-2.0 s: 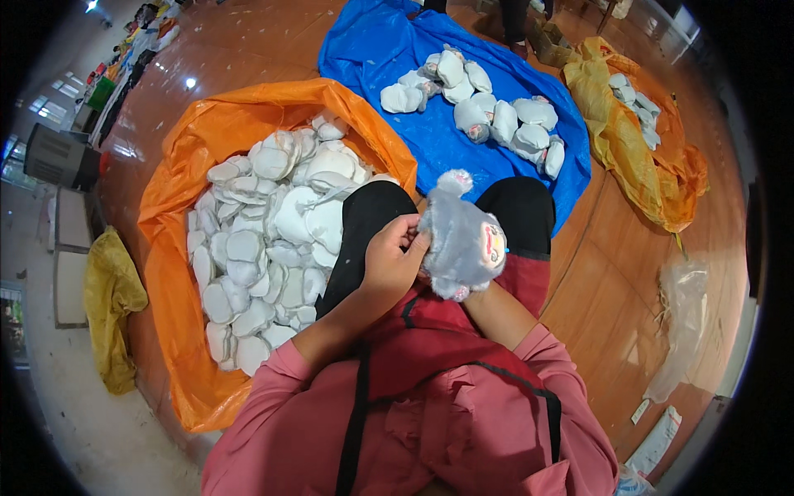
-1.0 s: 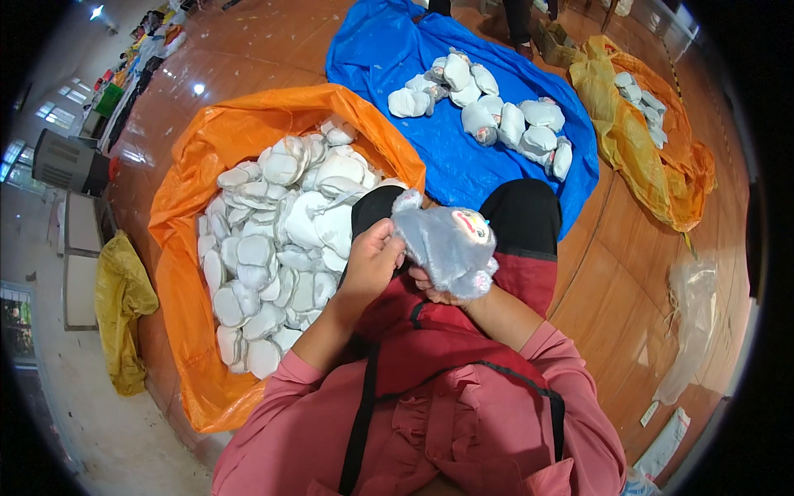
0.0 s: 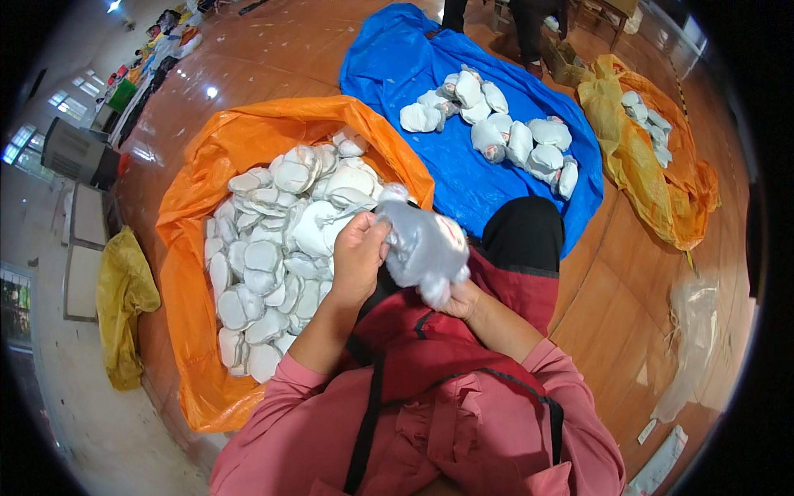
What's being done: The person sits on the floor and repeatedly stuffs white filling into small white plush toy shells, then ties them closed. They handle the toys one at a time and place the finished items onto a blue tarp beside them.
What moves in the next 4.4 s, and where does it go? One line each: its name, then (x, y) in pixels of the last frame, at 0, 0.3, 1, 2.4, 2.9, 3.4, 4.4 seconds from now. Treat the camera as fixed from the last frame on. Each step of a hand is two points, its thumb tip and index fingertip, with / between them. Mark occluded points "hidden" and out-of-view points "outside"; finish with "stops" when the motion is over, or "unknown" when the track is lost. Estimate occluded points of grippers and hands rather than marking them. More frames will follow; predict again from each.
grey plush toy shell with white lining: (423, 248) (406, 231) (422, 239) (432, 226) (420, 229) (404, 252) (391, 228)
left hand: (385, 222)/(382, 231) (396, 227)/(389, 238) (407, 224)/(403, 231) (450, 267)/(444, 227) (403, 251)/(418, 219) (384, 268)/(400, 251) (387, 232)/(382, 209)
right hand: (436, 251)/(418, 248) (451, 247)/(456, 232) (445, 255)/(445, 242) (459, 241)/(454, 236) (451, 259)/(455, 264) (435, 251)/(442, 251) (452, 242)/(450, 220)

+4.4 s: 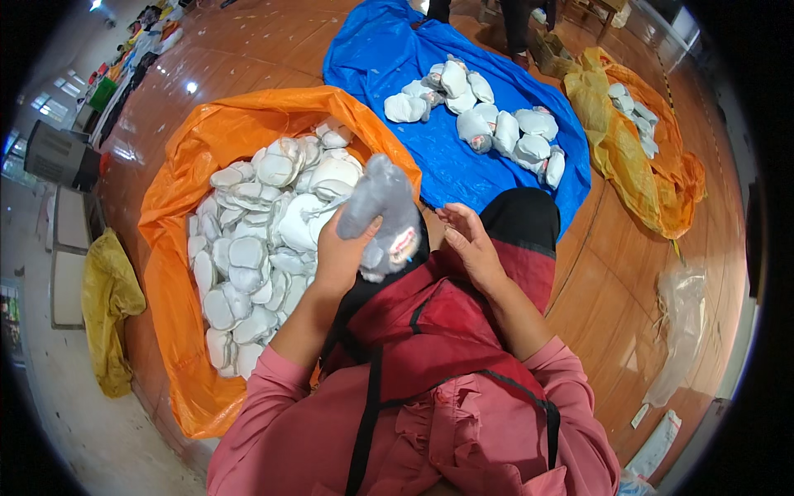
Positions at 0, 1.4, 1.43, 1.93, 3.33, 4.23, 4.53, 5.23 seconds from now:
grey plush toy shell with white lining: (383, 219) (407, 219) (409, 219) (418, 234) (428, 253) (441, 249) (437, 243) (433, 243)
left hand: (379, 224)/(373, 200) (379, 219)/(392, 209) (381, 220)/(391, 208) (404, 257)/(407, 236) (410, 230)/(408, 227) (423, 213)/(427, 203) (421, 226)/(426, 219) (399, 216)/(409, 215)
right hand: (446, 233)/(443, 211) (454, 253)/(437, 243) (451, 258)/(433, 247) (472, 253)/(445, 233) (425, 291)/(421, 287) (467, 268)/(439, 262) (471, 245)/(439, 243) (471, 250)/(447, 234)

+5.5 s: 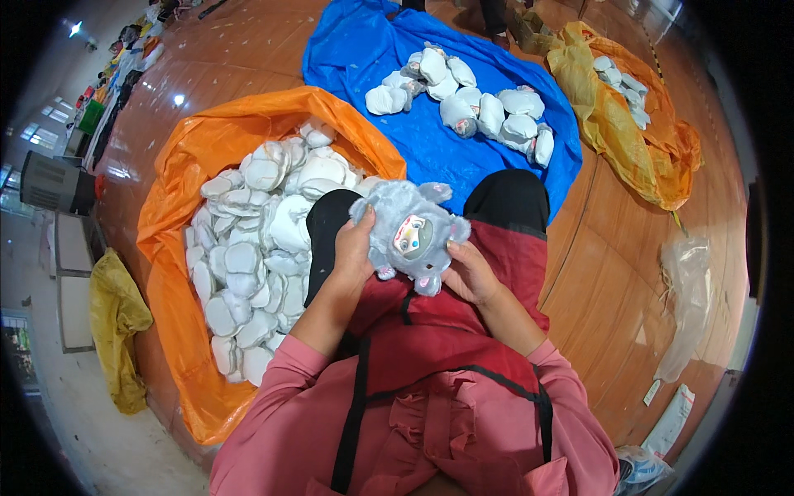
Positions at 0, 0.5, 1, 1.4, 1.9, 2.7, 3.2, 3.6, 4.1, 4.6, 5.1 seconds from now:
grey plush toy shell with white lining: (408, 231) (418, 223) (388, 320) (390, 325) (409, 303) (405, 272) (418, 255) (411, 234) (356, 229) (369, 232) (360, 238)
left hand: (372, 206)/(382, 202) (368, 221)/(345, 203) (403, 295)/(434, 251) (397, 318)/(405, 276) (400, 304)/(406, 266) (395, 280)/(394, 246) (421, 286)/(430, 272) (407, 261)/(423, 243) (346, 223)/(339, 207) (355, 250)/(352, 225) (343, 239)/(335, 235)
right hand: (451, 242)/(423, 229) (432, 260)/(420, 235) (434, 340)/(412, 329) (432, 333)/(410, 315) (417, 274)/(414, 274) (405, 264)/(405, 249) (413, 248)/(414, 237) (413, 230)/(413, 218) (369, 253)/(368, 239) (392, 227)/(396, 217) (372, 247)/(380, 238)

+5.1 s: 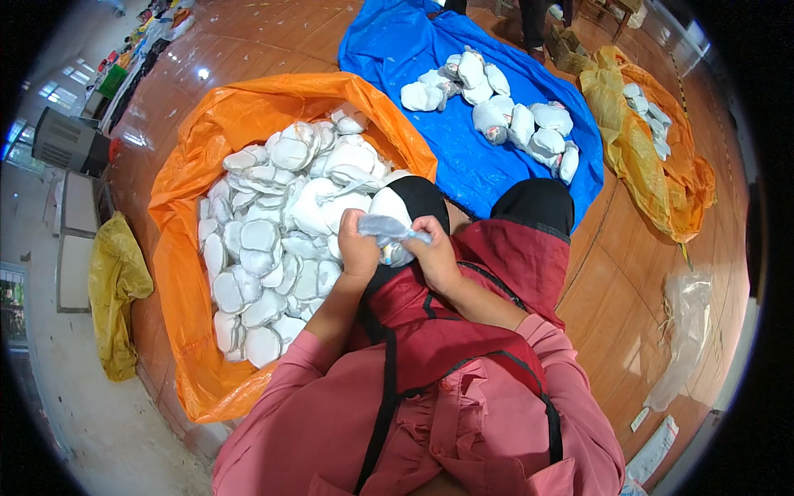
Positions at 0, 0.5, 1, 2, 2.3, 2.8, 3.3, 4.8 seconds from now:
grey plush toy shell with white lining: (391, 228) (399, 230) (400, 227) (415, 229) (410, 236) (406, 239) (403, 242) (389, 257)
left hand: (372, 227)/(365, 222) (393, 242)/(386, 222) (393, 240)/(379, 226) (393, 263)/(403, 257) (393, 268)/(402, 263) (387, 249)/(388, 240) (377, 265)/(380, 262) (391, 263)/(385, 239)
right hand: (402, 239)/(411, 230) (408, 242)/(417, 232) (413, 235)/(426, 229) (422, 242)/(442, 212) (419, 255)/(434, 236) (420, 249)/(431, 243) (428, 244)/(438, 242) (412, 255)/(414, 246)

